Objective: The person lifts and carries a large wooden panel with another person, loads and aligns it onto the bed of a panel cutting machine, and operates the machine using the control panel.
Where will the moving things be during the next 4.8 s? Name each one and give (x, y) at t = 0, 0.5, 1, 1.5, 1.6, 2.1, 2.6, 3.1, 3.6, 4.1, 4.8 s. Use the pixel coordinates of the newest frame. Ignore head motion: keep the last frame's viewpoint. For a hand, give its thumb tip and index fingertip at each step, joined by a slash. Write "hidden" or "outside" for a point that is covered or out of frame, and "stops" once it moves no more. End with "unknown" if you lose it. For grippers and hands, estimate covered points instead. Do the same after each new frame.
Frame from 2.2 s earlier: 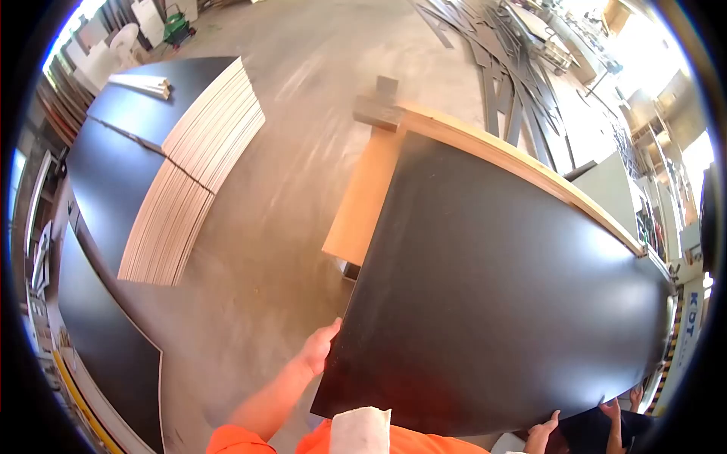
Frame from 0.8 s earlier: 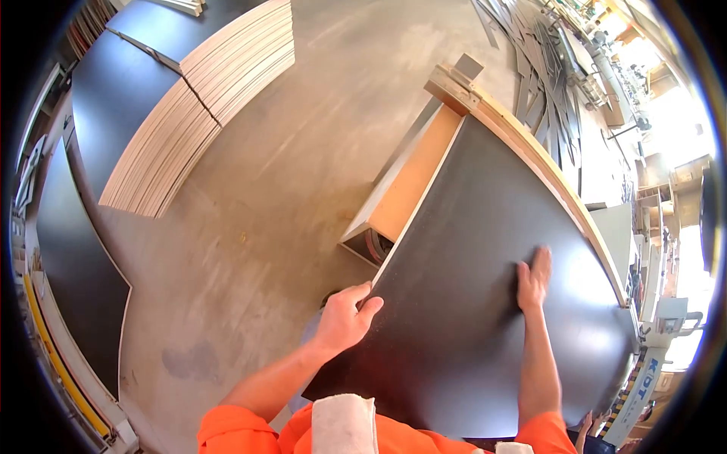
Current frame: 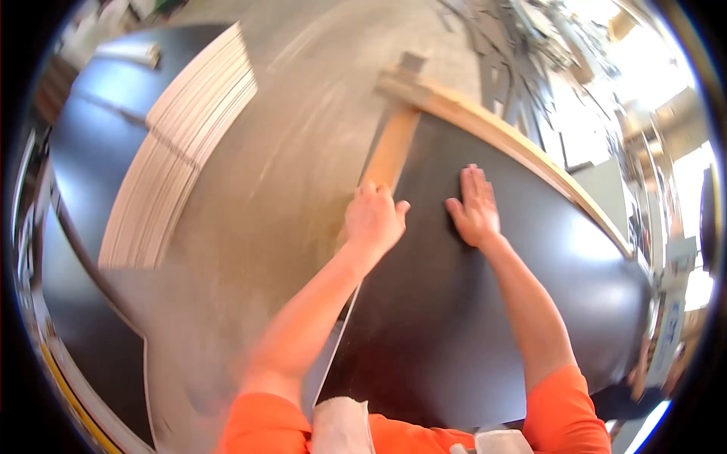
large black laminated wooden panel: (523, 278) (588, 318) (592, 329) (594, 331) (596, 324) (595, 324) (583, 333) (563, 346) (527, 352) (528, 356) (537, 365)
left hand: (399, 207)/(380, 202) (396, 169)/(384, 180) (398, 170)/(387, 179) (398, 170)/(384, 174) (400, 173)/(385, 177) (353, 301)/(337, 308) (323, 368)/(315, 364) (325, 405)/(315, 389) (226, 388)/(224, 385) (229, 392)/(228, 391) (233, 387)/(231, 384)
right hand: (450, 200)/(469, 170) (550, 352)/(565, 340) (557, 399)/(549, 393) (557, 400)/(549, 394) (557, 399)/(549, 393) (556, 400)/(551, 393) (556, 401)/(551, 394) (518, 409)/(512, 402) (433, 418)/(426, 412) stops

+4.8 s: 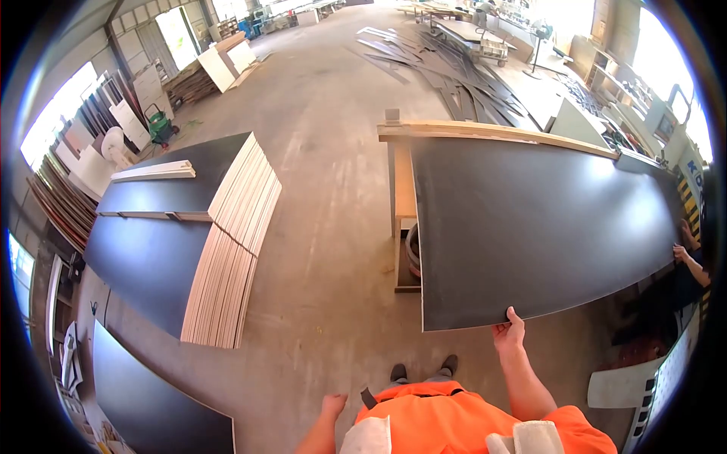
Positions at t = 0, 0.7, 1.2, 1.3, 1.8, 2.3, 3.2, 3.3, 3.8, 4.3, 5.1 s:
large black laminated wooden panel: (551, 221) (550, 225) (554, 217) (553, 218) (531, 199) (545, 201) (503, 229) (489, 230) (333, 273) (189, 306) (100, 288)
left hand: (346, 394)/(343, 397) (362, 368)/(359, 370) (422, 267)/(425, 276) (427, 259)/(430, 267) (426, 235)/(426, 242) (426, 231)/(426, 234) (424, 235)/(426, 241) (413, 242)/(417, 246) (274, 250)/(281, 255) (170, 281)/(178, 287) (99, 283)/(104, 287)
right hand: (511, 308)/(507, 306) (509, 308)/(506, 308) (509, 308)/(506, 308) (509, 308)/(507, 308) (467, 315)/(464, 312) (455, 312)/(449, 313) (457, 378)/(448, 371) (449, 392)/(440, 386) (316, 424)/(310, 419) (188, 419)/(194, 415) (102, 353)/(109, 357)

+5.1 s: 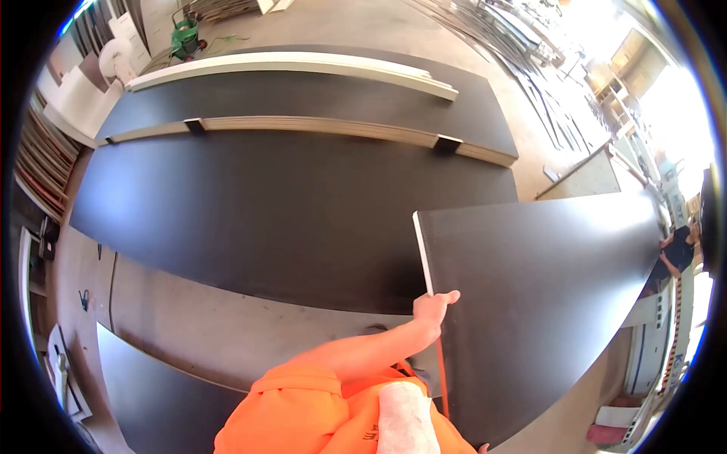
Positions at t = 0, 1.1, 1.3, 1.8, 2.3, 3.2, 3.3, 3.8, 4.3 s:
large black laminated wooden panel: (551, 289) (185, 317) (150, 311) (101, 265) (90, 240) (101, 191) (101, 189) (98, 185) (87, 193)
left hand: (457, 294)/(451, 299) (96, 269)/(102, 274) (86, 267)/(91, 271) (69, 241)/(71, 244) (66, 227)/(68, 230) (75, 197)/(78, 195) (75, 196)/(78, 194) (78, 188)/(80, 186) (67, 212)/(69, 200)
right hand: (491, 428)/(471, 426) (111, 371)/(116, 369) (91, 361)/(96, 359) (66, 321)/(70, 319) (60, 295)/(64, 294) (70, 231)/(74, 233) (71, 229)/(74, 231) (73, 221)/(76, 223) (68, 223)/(72, 226)

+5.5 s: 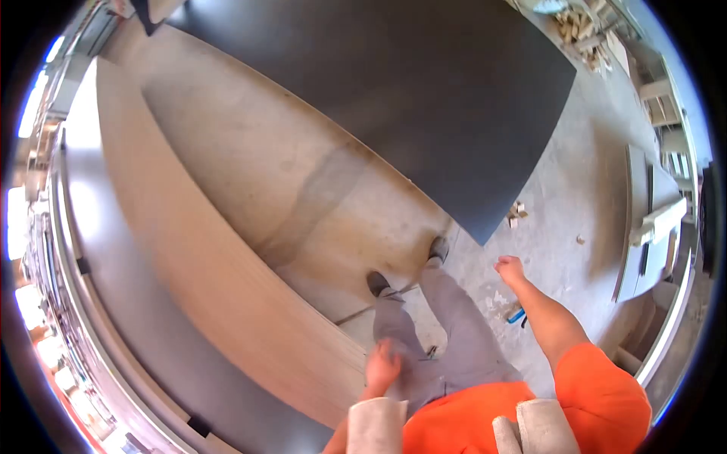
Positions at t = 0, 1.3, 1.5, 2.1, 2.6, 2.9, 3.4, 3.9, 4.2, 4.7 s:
large black laminated wooden panel: (420, 74) (435, 151) (433, 157) (390, 113) outside outside outside outside outside outside
left hand: (394, 357)/(382, 343) (410, 280)/(402, 271) (433, 243)/(423, 247) (397, 239)/(391, 246) (237, 262)/(238, 271) (111, 194)/(120, 207) (79, 99)/(83, 104) (79, 70)/(81, 72) (78, 54)/(79, 56) (84, 40)/(86, 41)
right hand: (492, 267)/(497, 261) (468, 238)/(473, 237) (454, 241)/(458, 239) (495, 151)/(487, 155) (429, 126)/(418, 134) (294, 79)/(317, 76) (152, 18)/(167, 15) (112, 23)/(125, 12) (116, 20)/(127, 10) (117, 9)/(117, 15)

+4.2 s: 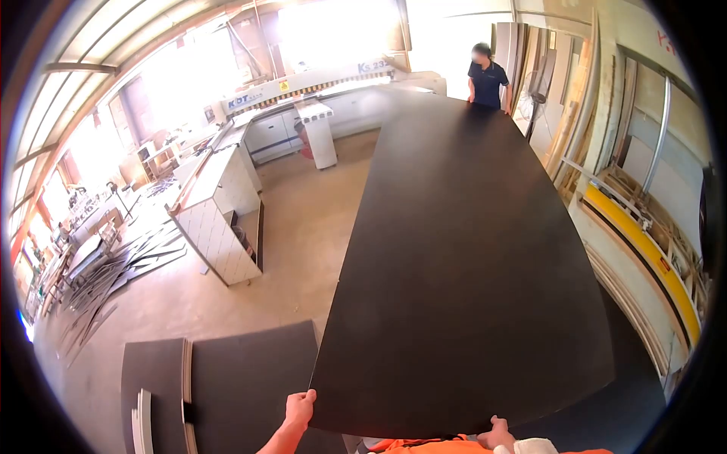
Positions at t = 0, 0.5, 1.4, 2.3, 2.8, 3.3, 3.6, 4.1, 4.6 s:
large black laminated wooden panel: (466, 233) (382, 161) (321, 123) (294, 110) (288, 113) (274, 109) (269, 112) (271, 121) (269, 119)
left hand: (313, 390)/(318, 400) (286, 230)/(289, 239) (269, 150)/(268, 154) (257, 123)/(255, 121) (265, 139)/(268, 146) (258, 130)/(257, 131) (245, 129)/(246, 132) (242, 137)/(238, 137) (244, 140)/(240, 140)
right hand: (481, 439)/(501, 420) (404, 274)/(395, 285) (315, 176)/(311, 186) (266, 133)/(265, 135) (293, 141)/(297, 143) (272, 127)/(274, 129) (258, 128)/(259, 130) (245, 150)/(244, 153) (276, 128)/(279, 123)

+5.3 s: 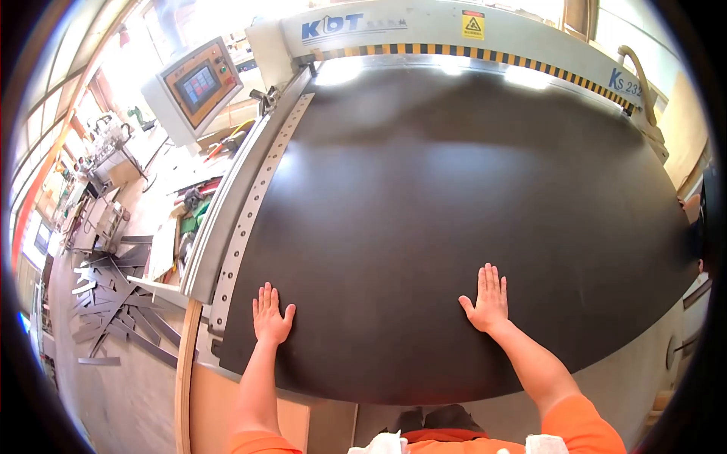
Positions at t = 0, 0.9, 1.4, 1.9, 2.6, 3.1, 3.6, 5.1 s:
large black laminated wooden panel: (449, 216) (389, 136) (394, 137) (388, 122) (362, 128) (361, 105) stops
left hand: (292, 307)/(272, 288) (274, 233)/(259, 222) (279, 212)/(265, 203) (281, 205)/(267, 197) (258, 157)/(248, 150) (238, 77)/(232, 75) (295, 133)/(292, 120) (360, 219)/(337, 213)
right hand: (463, 298)/(485, 268) (406, 187)/(418, 164) unknown

